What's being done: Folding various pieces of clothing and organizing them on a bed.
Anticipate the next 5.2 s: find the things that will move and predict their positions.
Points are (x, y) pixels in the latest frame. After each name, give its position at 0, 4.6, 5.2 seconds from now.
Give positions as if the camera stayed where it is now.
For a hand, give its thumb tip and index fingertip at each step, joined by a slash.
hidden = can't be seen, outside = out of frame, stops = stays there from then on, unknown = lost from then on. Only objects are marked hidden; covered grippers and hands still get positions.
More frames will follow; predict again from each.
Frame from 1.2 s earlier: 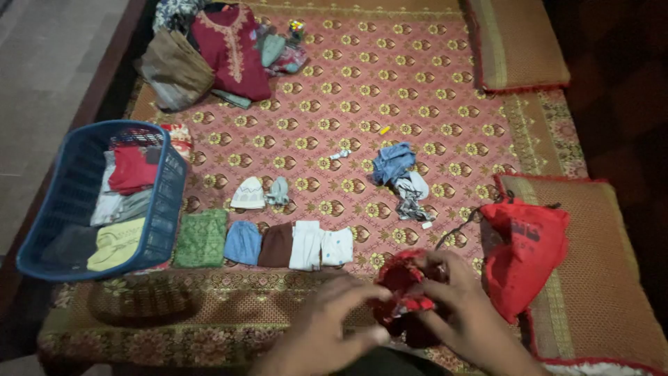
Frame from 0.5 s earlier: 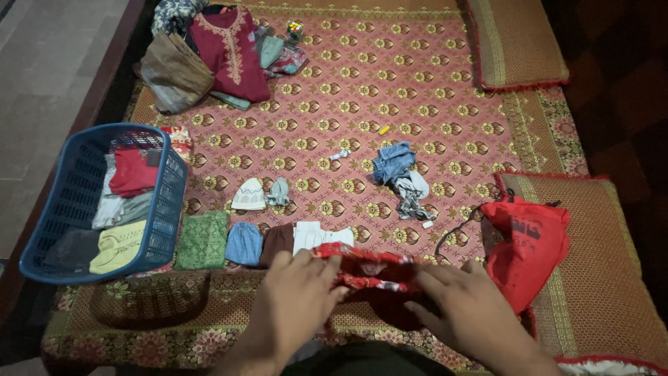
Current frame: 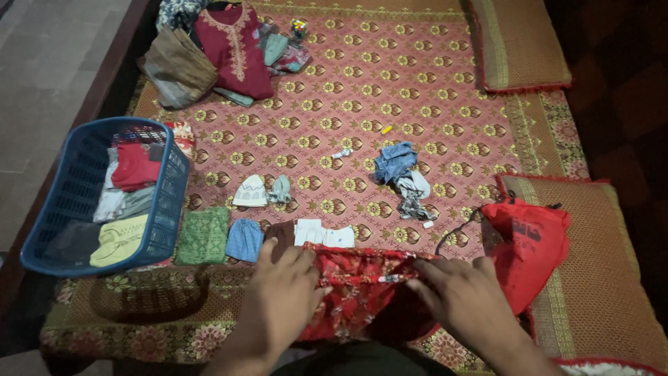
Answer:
red floral pants: (363, 292) (376, 253) (393, 232)
left hand: (325, 292)/(309, 272) (350, 244)/(355, 236) (369, 207)/(372, 198)
right hand: (413, 288)/(418, 260) (401, 251)/(401, 250) (431, 242)/(437, 239)

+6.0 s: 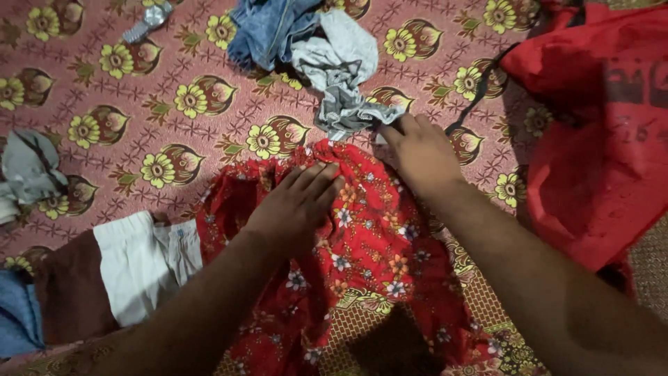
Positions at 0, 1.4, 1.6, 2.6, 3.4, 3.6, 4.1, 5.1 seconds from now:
red floral pants: (355, 251) (342, 240) (341, 247) (341, 241) (350, 249) (352, 248) (360, 252) (347, 233)
small white block: (382, 138) (491, 303) (494, 279) outside (548, 354) (550, 356) (558, 363) (533, 312)
left hand: (320, 219)/(338, 174) (312, 249)/(356, 164) (345, 251)/(372, 171) (366, 232)/(368, 167) (378, 245)/(392, 179) (377, 246)/(390, 176) (366, 234)/(389, 166) (337, 214)/(364, 147)
right hand: (381, 152)/(385, 132) (484, 307)/(493, 304) (494, 282)/(482, 277) outside (532, 322)/(522, 345) (534, 330)/(521, 342) (553, 346)/(547, 336) (523, 314)/(533, 316)

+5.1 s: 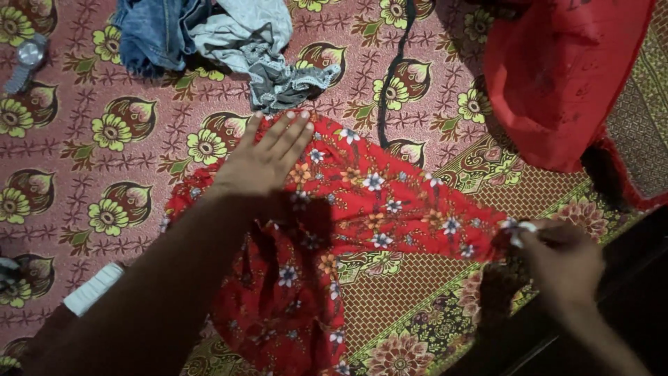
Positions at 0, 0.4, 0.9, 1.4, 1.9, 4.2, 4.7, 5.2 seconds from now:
red floral pants: (324, 219) (317, 231) (329, 222) (312, 221) (317, 215) (273, 249) (262, 249) (259, 256)
small white block: (526, 228) (317, 166) (506, 252) (323, 150) (498, 221) hidden hidden hidden
left hand: (305, 204)/(307, 127) (303, 189)/(311, 126) (303, 192)/(310, 127) (300, 198)/(303, 124) (296, 202)/(302, 124) (198, 246)/(195, 204) (184, 255)/(188, 210) (174, 246)/(190, 213)
right hand: (516, 233)/(526, 231) (323, 173)/(331, 168) (500, 255)/(509, 253) (332, 155)/(341, 148) (497, 219)/(504, 221) outside/(288, 370) (211, 306)/(209, 292) outside

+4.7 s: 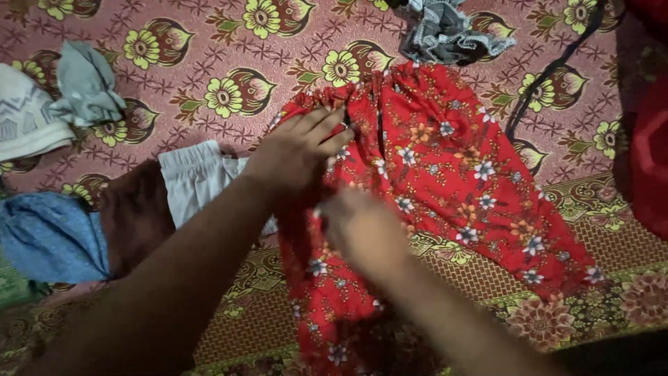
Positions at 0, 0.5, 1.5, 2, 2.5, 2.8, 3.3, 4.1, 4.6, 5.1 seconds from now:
red floral pants: (402, 193) (397, 198) (398, 195) (397, 193) (399, 200) (403, 204) (411, 202) (414, 206) (365, 213) (354, 226)
small white block: hidden hidden hidden hidden hidden (535, 193) (602, 169) stops
left hand: (327, 170)/(350, 131) (323, 159)/(349, 135) (309, 140)/(322, 117) (332, 158)/(359, 129) (334, 170)/(353, 136) (367, 152)/(383, 128) (417, 102)/(457, 66) (426, 99)/(420, 99) (332, 129)/(312, 108) (312, 151)/(305, 108)
right hand: (333, 225)/(334, 212) (344, 371)/(339, 357) unknown

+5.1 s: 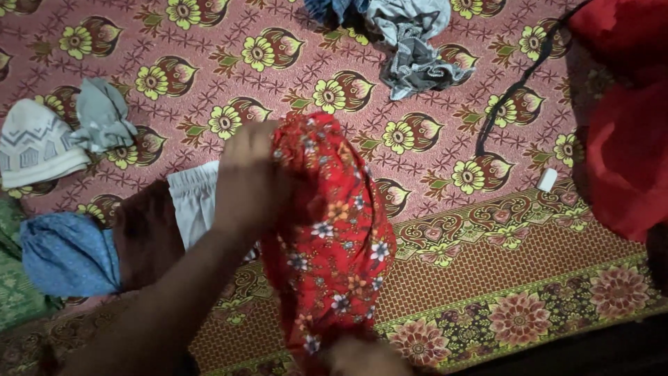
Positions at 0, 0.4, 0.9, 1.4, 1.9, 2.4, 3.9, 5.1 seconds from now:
red floral pants: (329, 240) (320, 242) (322, 242) (331, 238) (328, 241) (332, 237) (325, 247) (349, 206)
small white block: (547, 180) (543, 177) (439, 177) hidden hidden hidden (419, 220) hidden
left hand: (286, 169)/(278, 129) (310, 193)/(318, 155) (313, 189)/(344, 164) (273, 199)/(326, 157) (295, 187)/(338, 159) (305, 184)/(338, 155) (329, 139)/(343, 125) (296, 81)/(290, 73)
right hand: (333, 355)/(338, 338) (533, 174)/(560, 169) (456, 189)/(452, 175) (329, 295)/(324, 287) (328, 361)/(330, 351) (359, 301)/(349, 292) (426, 208)/(416, 226) (408, 350)/(392, 310)

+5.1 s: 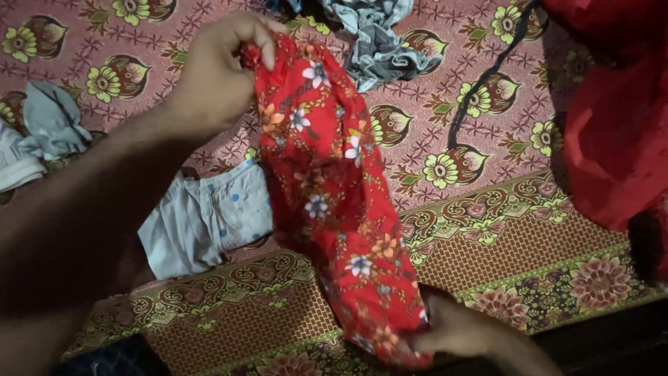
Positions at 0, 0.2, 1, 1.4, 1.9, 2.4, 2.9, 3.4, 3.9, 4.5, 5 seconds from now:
red floral pants: (339, 204) (342, 204) (346, 195) (338, 206) (356, 196) (348, 201) (353, 198) (340, 194) (360, 197) (301, 187) (328, 194)
small white block: hidden hidden (405, 210) (384, 192) (359, 169) (333, 147) (339, 168) (345, 189) (443, 217) (499, 126) (499, 126)
left hand: (276, 77)/(268, 69) (277, 79)/(263, 73) (311, 152)/(327, 103) (309, 142)/(327, 101) (313, 150)/(325, 104) (308, 147)/(336, 98) (307, 189)/(333, 110) (311, 191)/(335, 108) (330, 139)/(333, 117) (368, 158)/(317, 129) (392, 305)/(363, 282)
right hand: (406, 347)/(390, 305) (433, 359)/(410, 327) (409, 214)/(397, 200) (333, 183)/(325, 165) (433, 352)/(416, 332) (351, 161)/(338, 143) (475, 336)/(454, 309) (351, 200)/(346, 184) (445, 233)/(443, 216) (336, 272)/(345, 222) (405, 343)/(395, 326)

